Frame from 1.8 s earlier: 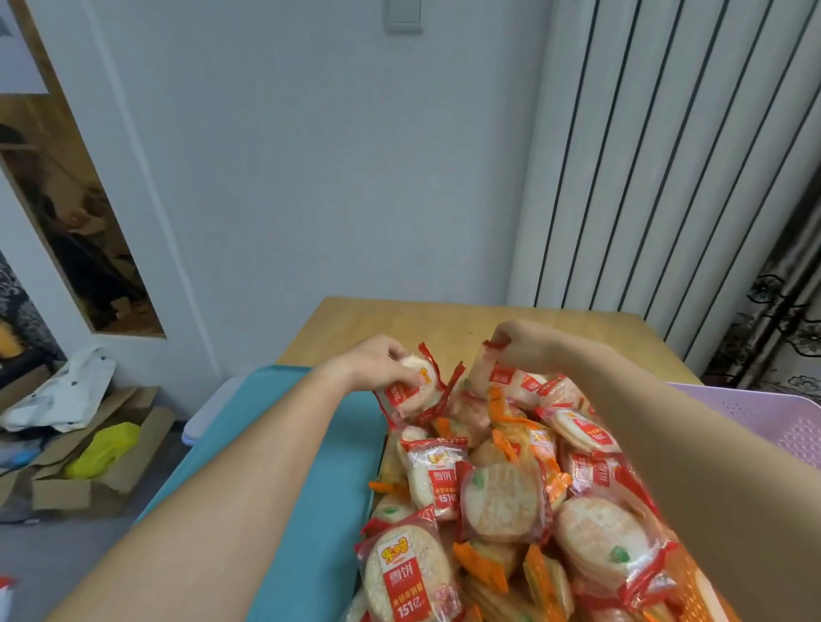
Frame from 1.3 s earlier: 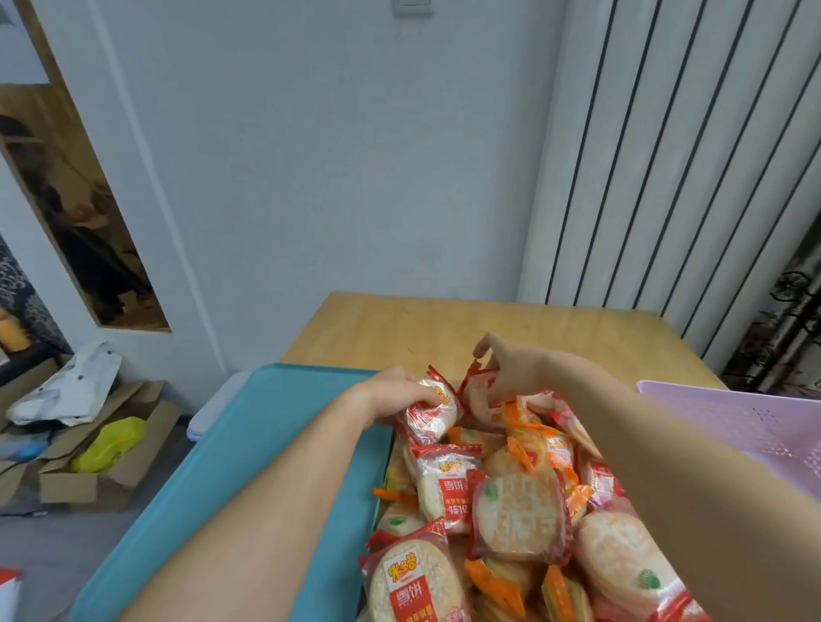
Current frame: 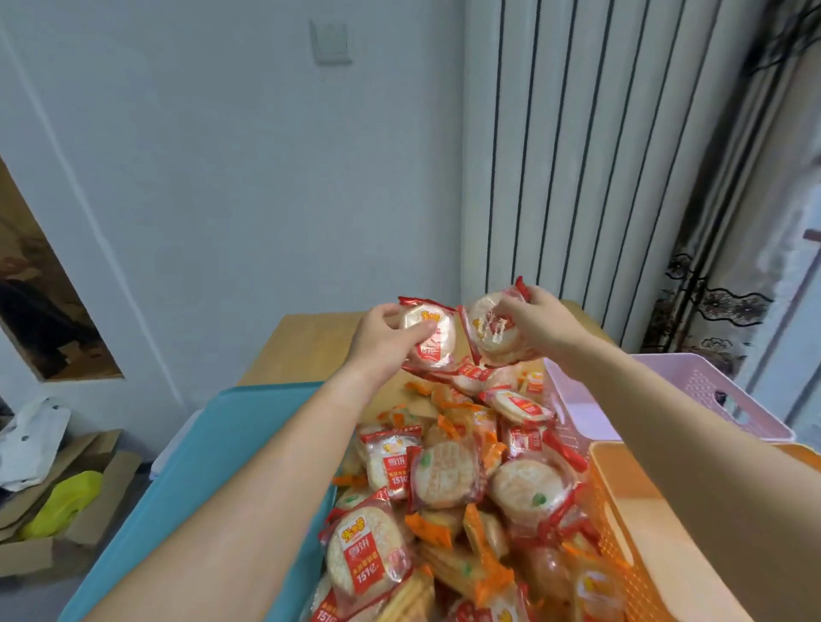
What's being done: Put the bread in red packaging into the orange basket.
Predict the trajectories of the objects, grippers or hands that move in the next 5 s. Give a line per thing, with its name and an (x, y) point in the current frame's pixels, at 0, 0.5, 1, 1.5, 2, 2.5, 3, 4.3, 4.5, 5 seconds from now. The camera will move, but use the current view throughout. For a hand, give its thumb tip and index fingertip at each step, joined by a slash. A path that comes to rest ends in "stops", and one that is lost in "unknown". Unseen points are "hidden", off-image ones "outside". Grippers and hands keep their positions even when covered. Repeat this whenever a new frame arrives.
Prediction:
round bread in red wrapper: (428, 337) (782, 598) (782, 598) (784, 576) (735, 516) (723, 532) (712, 545) (693, 535) (686, 530) (673, 546)
bunch of red-wrapped round breads: (498, 328) (769, 550) (766, 586) (793, 596) (748, 524) (717, 508) (726, 586) (793, 572) (757, 530) (745, 574)
left hand: (438, 324)/(405, 310) (692, 422)/(677, 421) (639, 489)/(675, 491) (702, 500)/(679, 433) (668, 487)/(646, 455) (660, 519)/(610, 455) (704, 555)/(656, 482) (688, 532)/(682, 489) (683, 531)/(676, 477) (710, 534)/(675, 458)
right hand: (497, 306)/(499, 312) (749, 432)/(743, 402) (669, 563)/(693, 530) (687, 487)/(664, 437) (747, 509)/(766, 459) (685, 488)/(708, 511) (701, 592)/(659, 519) (739, 564)/(742, 547) (708, 511)/(700, 480) (709, 543)/(696, 508)

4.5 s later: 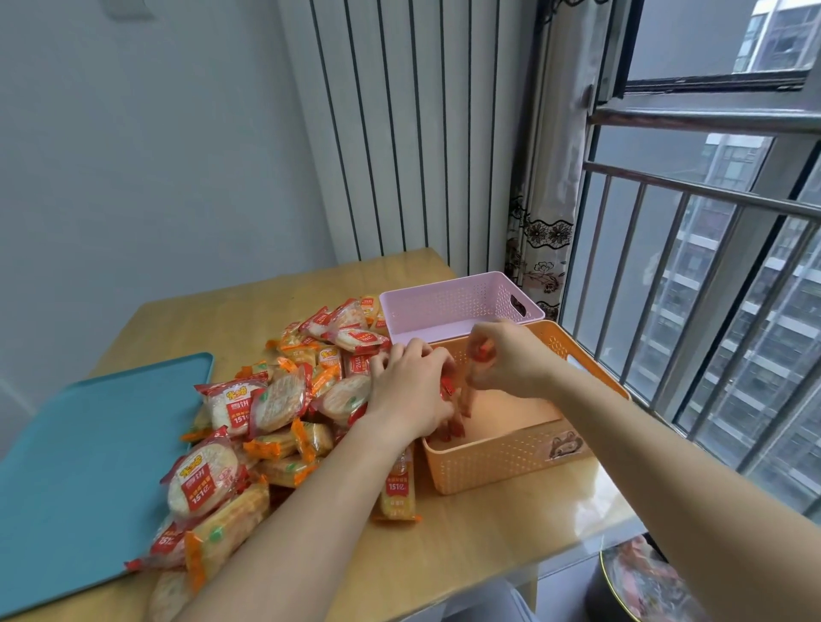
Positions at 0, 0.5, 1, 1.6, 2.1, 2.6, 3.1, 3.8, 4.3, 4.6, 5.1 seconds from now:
round bread in red wrapper: (446, 391) (435, 403) (422, 417) hidden hidden hidden hidden hidden hidden hidden hidden
bunch of red-wrapped round breads: (475, 375) (459, 402) (439, 407) stops
stack of red-wrapped round breads: (280, 401) (280, 401) (284, 397) (288, 391) (214, 402) (262, 530) (272, 556) (267, 499) (309, 386) (475, 365) (495, 406)
handful of red-wrapped round breads: (344, 399) (344, 399) (344, 399) (344, 399) (343, 418) (345, 419) (330, 488) (329, 468) (412, 341) (540, 336) (538, 403)
left hand: (456, 396)/(454, 360) (466, 391)/(450, 345) (299, 380)/(308, 376) (294, 423)/(286, 362) (177, 399)/(204, 398) (253, 548)/(248, 502) (264, 581)/(261, 521) (265, 525)/(254, 456) (320, 414)/(303, 380) (489, 351)/(450, 317) (458, 357)/(490, 348)
right hand: (475, 378)/(469, 358) (473, 399)/(461, 377) (390, 363)/(364, 358) (339, 349)/(326, 332) (334, 394)/(325, 349) (356, 413)/(335, 361) (323, 489)/(350, 454) (308, 464)/(347, 426) (387, 350)/(414, 328) (509, 331)/(532, 305) (506, 362)/(490, 346)

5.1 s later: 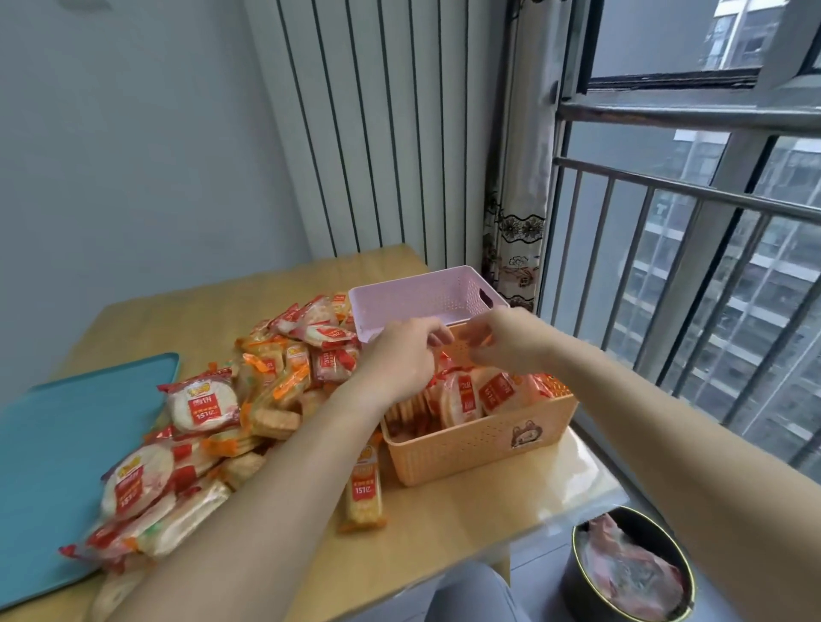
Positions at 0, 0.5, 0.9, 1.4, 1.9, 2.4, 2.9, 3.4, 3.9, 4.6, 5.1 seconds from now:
stack of red-wrapped round breads: (459, 398) (456, 397) (447, 365) (435, 376) (437, 363) (455, 342) (465, 361) hidden hidden hidden hidden
handful of red-wrapped round breads: (503, 390) (503, 390) (503, 390) (503, 390) (494, 398) (498, 359) (524, 351) (483, 338) (482, 389) (503, 363) (478, 353)
left hand: (421, 350)/(453, 341) (395, 343)/(415, 334) (408, 357)/(429, 326) (425, 361)/(446, 356) (447, 350)/(428, 349) (433, 331)/(457, 310) (467, 382)/(474, 349) (446, 392)/(457, 377) (448, 400)/(460, 328) (445, 389)/(459, 356) (444, 390)/(451, 351)
right hand: (469, 354)/(455, 338) (446, 353)/(449, 356) (457, 342)/(452, 338) (469, 358)/(454, 361) (472, 361)/(478, 372) (512, 315)/(504, 326) (521, 304)/(515, 293) (498, 290)/(495, 286) (470, 344)/(454, 348) (508, 347)/(504, 330) (489, 333)/(484, 330)

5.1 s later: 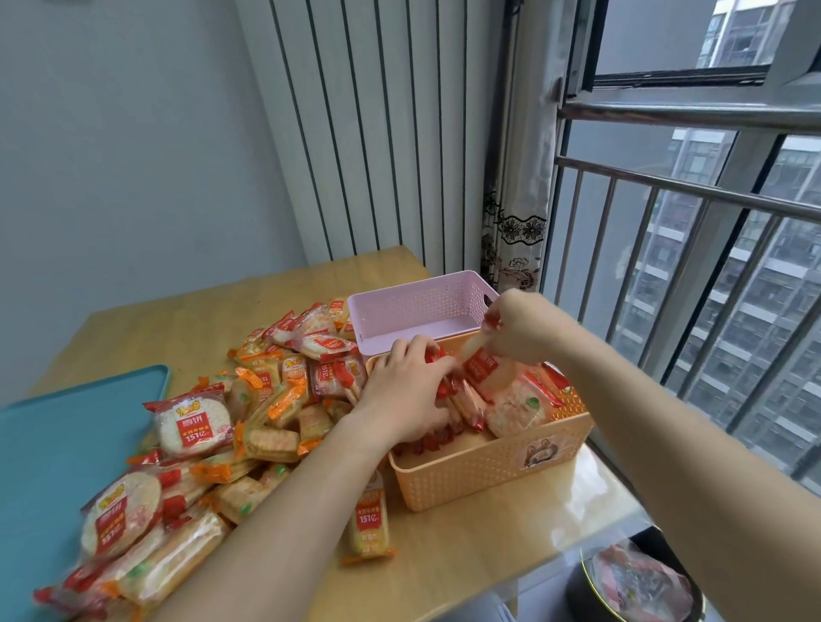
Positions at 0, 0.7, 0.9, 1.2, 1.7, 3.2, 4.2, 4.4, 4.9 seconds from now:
handful of red-wrapped round breads: (488, 365) (487, 386) (496, 402) (523, 403) (523, 381) (525, 394) (505, 388) (510, 395) (479, 381)
left hand: (451, 406)/(458, 363) (469, 408)/(454, 359) (471, 400)/(467, 329) (478, 395)/(479, 363) (487, 397)/(469, 369) (491, 389)/(483, 356) (481, 395)/(481, 349) (484, 394)/(484, 350) (443, 371)/(433, 331)
right hand: (499, 345)/(493, 341) (495, 355)/(475, 355) (503, 375)/(472, 360) (533, 359)/(541, 362) (517, 355)/(529, 363) (535, 397)/(519, 349) (505, 388)/(487, 378) (509, 389)/(503, 390) (476, 348)/(465, 343)

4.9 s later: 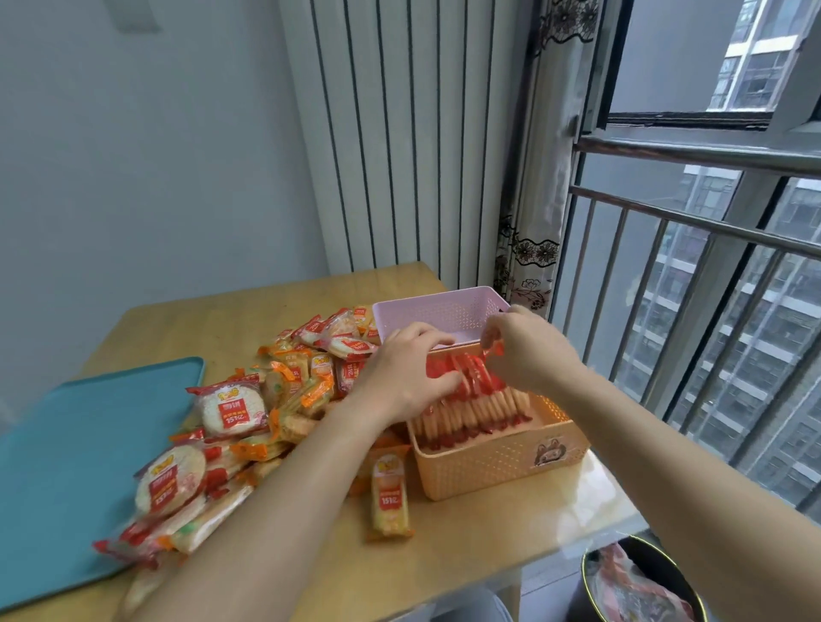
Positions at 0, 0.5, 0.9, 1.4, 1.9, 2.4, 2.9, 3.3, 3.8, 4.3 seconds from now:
round bread in red wrapper: (231, 408) (231, 408) (217, 396) (185, 361) (107, 453) (21, 527) outside outside (9, 579) (102, 509)
round bread in red wrapper: (169, 481) (169, 481) (169, 481) (150, 462) (87, 485) outside outside outside outside (102, 529)
round bread in red wrapper: (144, 533) (144, 533) (144, 533) (144, 533) (144, 533) (116, 527) (121, 530) outside (9, 535) (105, 475)
round bread in red wrapper: hidden (163, 598) (163, 598) (163, 598) (163, 598) (163, 598) (163, 598) (163, 598) (174, 572) (179, 436)
left hand: (462, 371)/(454, 337) (187, 437)/(189, 420) (211, 411)/(204, 399) (159, 475)/(147, 425) (105, 448)/(87, 432) (24, 522)/(23, 501) outside outside/(36, 507) outside/(39, 519) (91, 469)/(123, 460)
right hand: (491, 353)/(482, 348) (268, 413)/(264, 402) (228, 405)/(257, 383) (193, 372)/(207, 370) (114, 463)/(136, 445) (120, 532)/(156, 500) (122, 517)/(152, 496) (30, 579)/(24, 555) (180, 605)/(178, 513) (180, 495)/(195, 411)

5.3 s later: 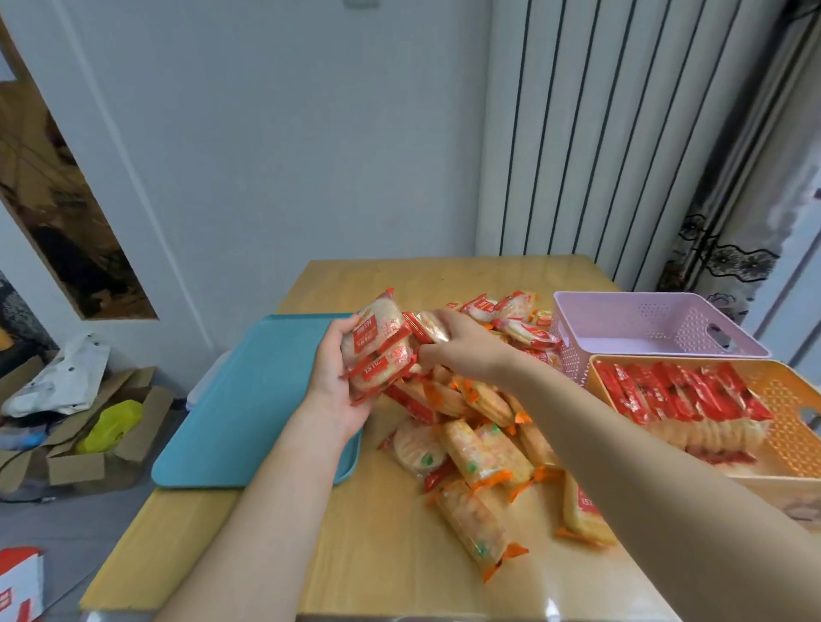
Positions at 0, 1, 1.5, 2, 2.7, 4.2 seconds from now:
round bread in red wrapper: (381, 363) (757, 396) (727, 449) (727, 449) (727, 449) hidden
round bread in red wrapper: (382, 378) (677, 352) (644, 367) (632, 365) (597, 355) (666, 419)
round bread in red wrapper: (372, 330) (726, 391) hidden hidden hidden hidden
round bread in red wrapper: (425, 328) (773, 397) hidden hidden hidden hidden
left hand: (364, 320)/(387, 325) (729, 356)/(660, 314) (652, 364)/(589, 310) (635, 368)/(587, 318) (602, 368)/(564, 324) (682, 446)/(658, 429)
right hand: (417, 358)/(420, 327) (726, 436)/(775, 367) (755, 385)/(743, 341) (662, 362)/(669, 354) (732, 350)/(744, 352) (753, 408)/(740, 389)

